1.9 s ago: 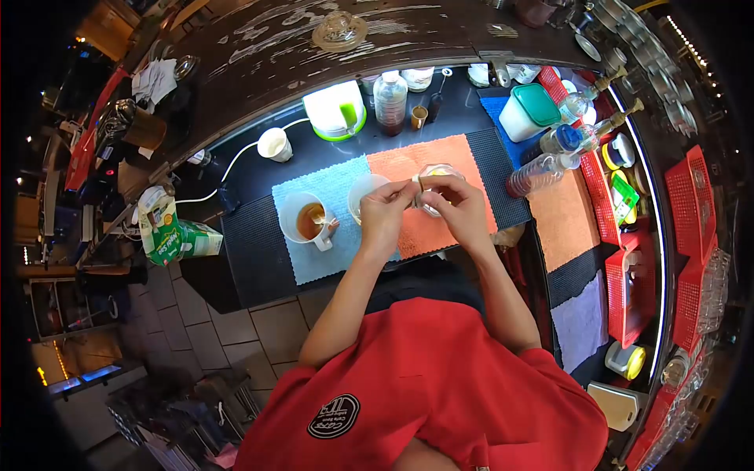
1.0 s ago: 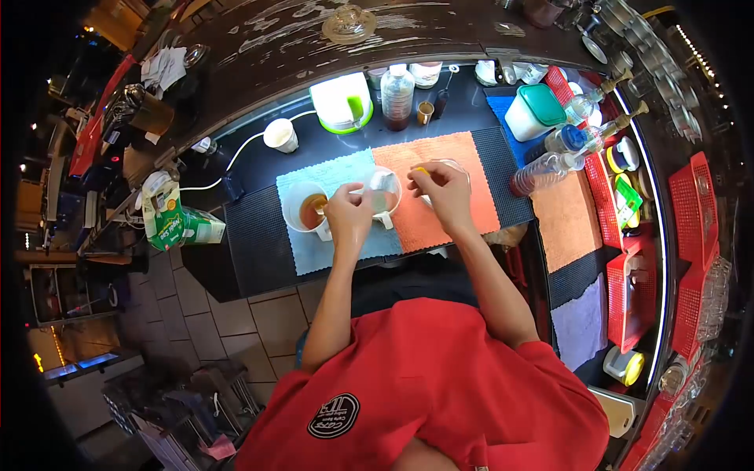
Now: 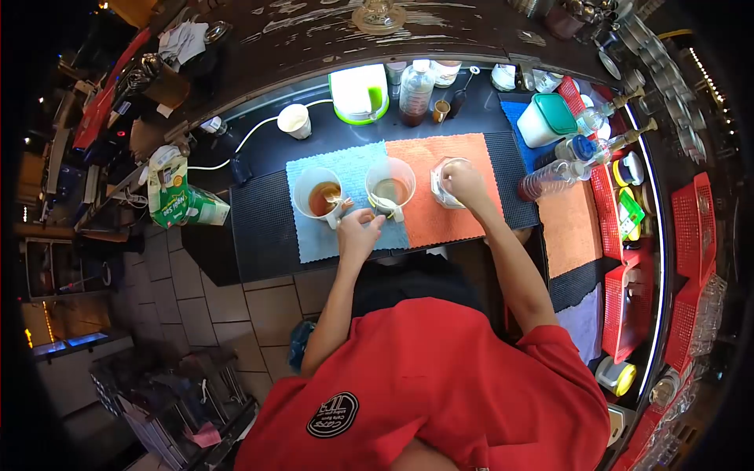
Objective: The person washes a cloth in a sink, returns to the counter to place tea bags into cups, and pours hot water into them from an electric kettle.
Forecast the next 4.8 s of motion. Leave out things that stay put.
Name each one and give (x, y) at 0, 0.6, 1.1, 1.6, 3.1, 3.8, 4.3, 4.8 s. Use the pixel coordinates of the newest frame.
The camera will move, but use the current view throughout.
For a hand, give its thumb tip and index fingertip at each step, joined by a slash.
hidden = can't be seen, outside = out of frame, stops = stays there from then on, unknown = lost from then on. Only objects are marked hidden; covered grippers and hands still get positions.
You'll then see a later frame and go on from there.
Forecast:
tea bag with yellow tag: hidden (413, 187) (406, 201) (413, 203) (392, 191) stops
tea bag with yellow tag: hidden hidden hidden hidden (462, 175) (465, 165) (419, 147) (396, 160)
tea bag with yellow tag: hidden hidden hidden hidden (454, 175) (452, 168) (404, 145) (388, 150)
left hand: (378, 217)/(372, 214) (411, 194)/(409, 184) (401, 186)/(406, 188) (406, 186)/(412, 186) (456, 185)/(450, 164) (458, 179)/(456, 171) (408, 153)/(404, 147) (381, 158)/(374, 152)
right hand: (448, 177)/(448, 176) (424, 194)/(423, 190) (423, 197)/(419, 189) (420, 200)/(419, 190) (478, 180)/(477, 173) (467, 172)/(464, 170) (422, 148)/(423, 142) (403, 159)/(406, 158)

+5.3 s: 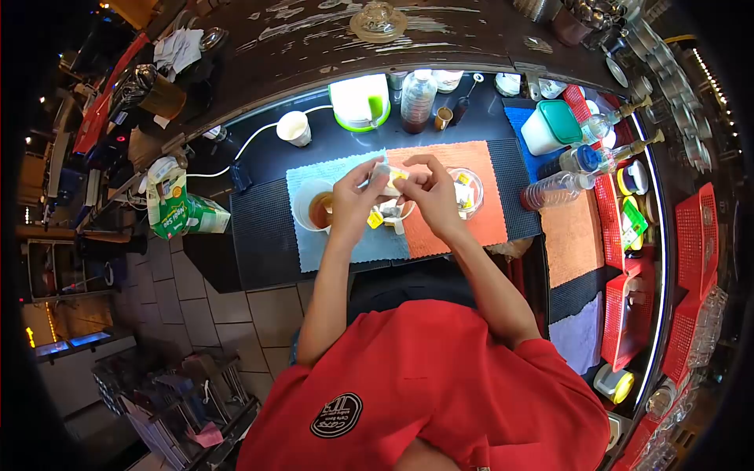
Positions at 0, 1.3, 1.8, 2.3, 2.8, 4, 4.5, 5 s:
tea bag with yellow tag: (395, 183) (385, 204) (385, 214) (385, 214) (385, 214) hidden hidden hidden
tea bag with yellow tag: (381, 171) (349, 193) (336, 193) (356, 196) (368, 188) (371, 188) (376, 187) (376, 199)
left hand: (385, 176)/(381, 160) (360, 197)/(354, 186) (337, 205)/(330, 181) (358, 205)/(353, 181) (368, 200)/(367, 177) (376, 204)/(378, 195) (382, 205)/(370, 185) (361, 213)/(355, 193)
right hand: (400, 183)/(404, 176) (403, 183)/(401, 179) (363, 183)/(357, 178) (375, 197)/(369, 191) (384, 197)/(387, 192) (391, 199)/(387, 173) (392, 198)/(391, 177) (392, 186)/(389, 175)

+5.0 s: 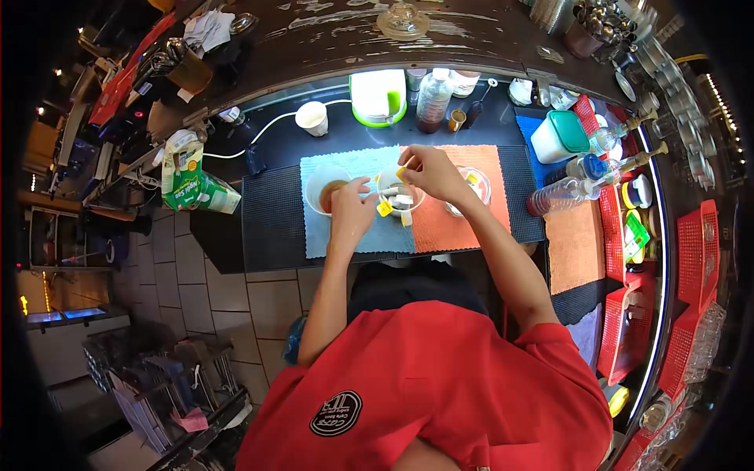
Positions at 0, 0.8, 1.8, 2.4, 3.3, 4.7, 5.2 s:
white and green electric kettle: (378, 97) (378, 97) (378, 97) (378, 97) (378, 97) (375, 99) (381, 120)
translucent plastic measuring cup: (401, 193) (401, 193) (401, 193) (401, 193) (396, 183) (373, 234) (368, 248)
glass tea bag jar: (470, 190) (470, 190) (470, 190) (470, 190) (462, 185) (496, 164) (496, 164)
left hand: (372, 199)/(369, 180) (369, 187)/(368, 174) (388, 217)/(384, 213) (386, 218)/(381, 217) (397, 212)/(373, 191) (361, 262)/(356, 251) (350, 277)/(343, 262)
right hand: (405, 174)/(403, 165) (389, 177)/(386, 173) (404, 228)/(408, 220) (400, 228)/(405, 220) (451, 204)/(474, 173) (377, 96)/(383, 95) (409, 127)/(412, 129)

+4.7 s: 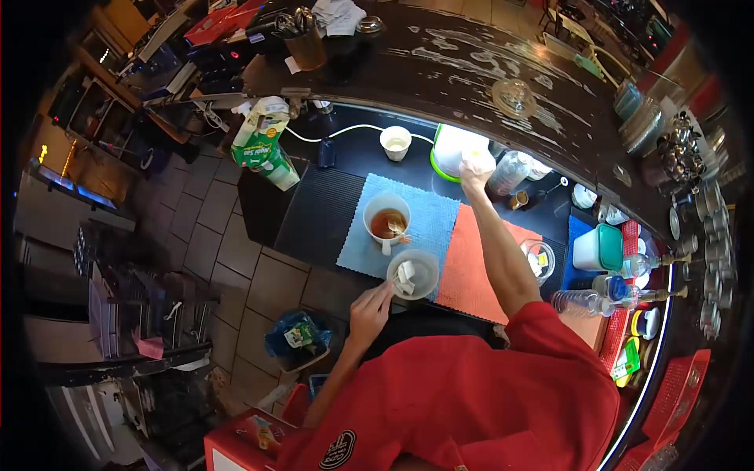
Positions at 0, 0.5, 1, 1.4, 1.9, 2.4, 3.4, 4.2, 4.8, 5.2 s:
white and green electric kettle: (459, 153) (461, 178) (529, 275) (533, 310) (526, 306) (530, 306) (529, 306) (524, 308) (531, 298) (542, 261)
translucent plastic measuring cup: (412, 274) (402, 284) (457, 268) (479, 254) (478, 256) (477, 256) (477, 256) (477, 256) (478, 256) (452, 260)
left hand: (390, 293)/(391, 282) (374, 300)/(375, 286) (427, 282)/(433, 267) (454, 270)/(460, 252) (458, 265)/(459, 248) (455, 265)/(454, 251) (453, 261)/(453, 253) (450, 257)/(451, 254) (460, 273)/(451, 268) (430, 276)/(427, 272)
right hand: (463, 151)/(467, 152) (480, 195)/(482, 197) (554, 295)/(557, 294) (556, 318)/(561, 319) (535, 292)/(547, 290) (535, 287)/(548, 288) (533, 287)/(547, 285) (537, 301)/(548, 301) (557, 317)/(558, 315) (564, 302)/(567, 298)

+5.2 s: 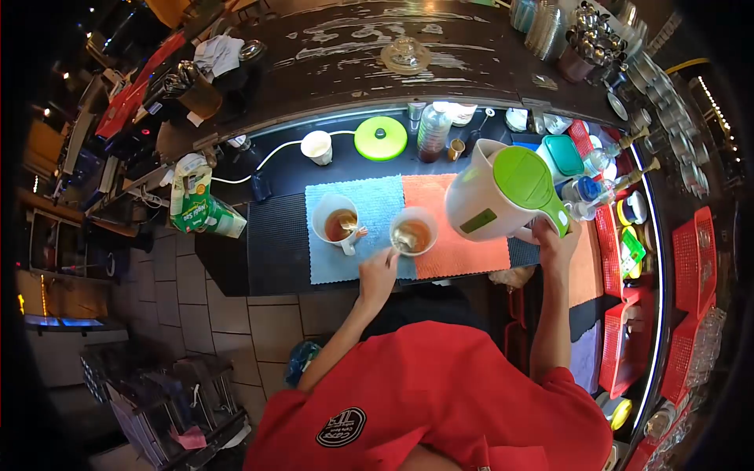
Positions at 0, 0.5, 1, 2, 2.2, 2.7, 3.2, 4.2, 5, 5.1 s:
white and green electric kettle: (497, 194) (387, 156) (378, 172) stops
translucent plastic measuring cup: (412, 232) (386, 247) stops
glass tea bag jar: (498, 193) (498, 193) (498, 193) (498, 193) (498, 193) (495, 199) (501, 201) (513, 200) (503, 124) (499, 120)
glass jar lid: (405, 55) (405, 55) (405, 55) (480, 134) (505, 187) (498, 192) (500, 195) (503, 197) (501, 122) (498, 118)
left hand: (398, 256)/(393, 254) (375, 274)/(368, 269) (384, 275)/(372, 268) (381, 287)/(377, 285) (420, 256)/(425, 252) (486, 193)/(475, 185) (486, 185)/(479, 185) (494, 187)/(490, 177) (466, 267)/(465, 246) (420, 276)/(417, 258)
right hand: (537, 223)/(538, 218) (412, 177)/(416, 173) (402, 183)/(406, 175) (480, 136)/(492, 119) (503, 186)/(516, 177) (497, 196)/(510, 187) (505, 188)/(514, 184) (498, 210)/(519, 195) (487, 134)/(512, 119) (482, 124)/(507, 110)

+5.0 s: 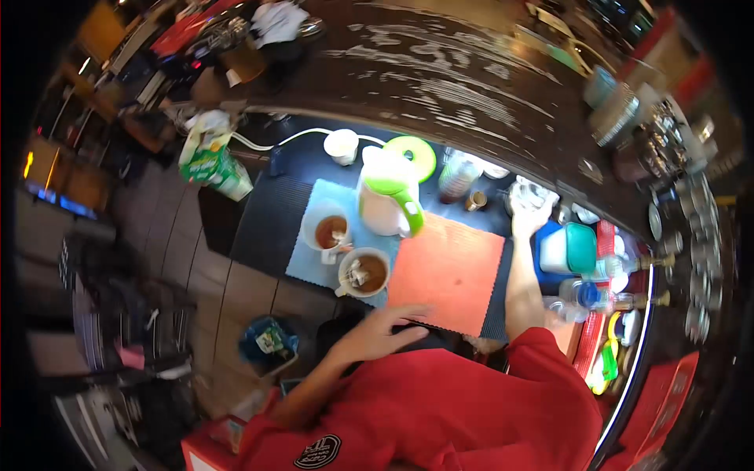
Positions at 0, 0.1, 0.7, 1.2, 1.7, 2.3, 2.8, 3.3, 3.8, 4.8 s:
white and green electric kettle: (388, 193) (388, 193) (388, 193) (388, 193) (388, 193) (388, 193) (388, 193) (388, 193) (386, 197) (173, 319)
translucent plastic measuring cup: (364, 272) (364, 272) (364, 272) (347, 264) (282, 205) (274, 198) stops
translucent plastic measuring cup: (326, 228) (326, 228) (327, 227) (299, 233) (225, 220) stops
glass tea bag jar: (530, 198) (528, 192) (499, 196) (499, 196) (499, 196) hidden hidden hidden hidden hidden
paper cup: (342, 146) (342, 146) (342, 146) (342, 146) (342, 146) (343, 148) (336, 167) (322, 246) (297, 289) (122, 449)
left hand: (419, 332)/(430, 310) (374, 320)/(380, 302) (312, 244)/(312, 259) (277, 241)/(285, 253) (209, 233)/(220, 243) (209, 253)/(218, 260) (269, 317)/(271, 311) (327, 272)/(298, 233) (316, 313)/(270, 278) (131, 435)/(106, 424)
right hand: (513, 199)/(544, 193) (512, 187)/(543, 182) (443, 255)/(443, 253) (364, 268)/(370, 262) (301, 202)/(307, 198) (322, 160)/(353, 153) (317, 179)/(344, 162) (308, 276)/(318, 233) (400, 221)/(404, 217) (168, 324)/(164, 322)

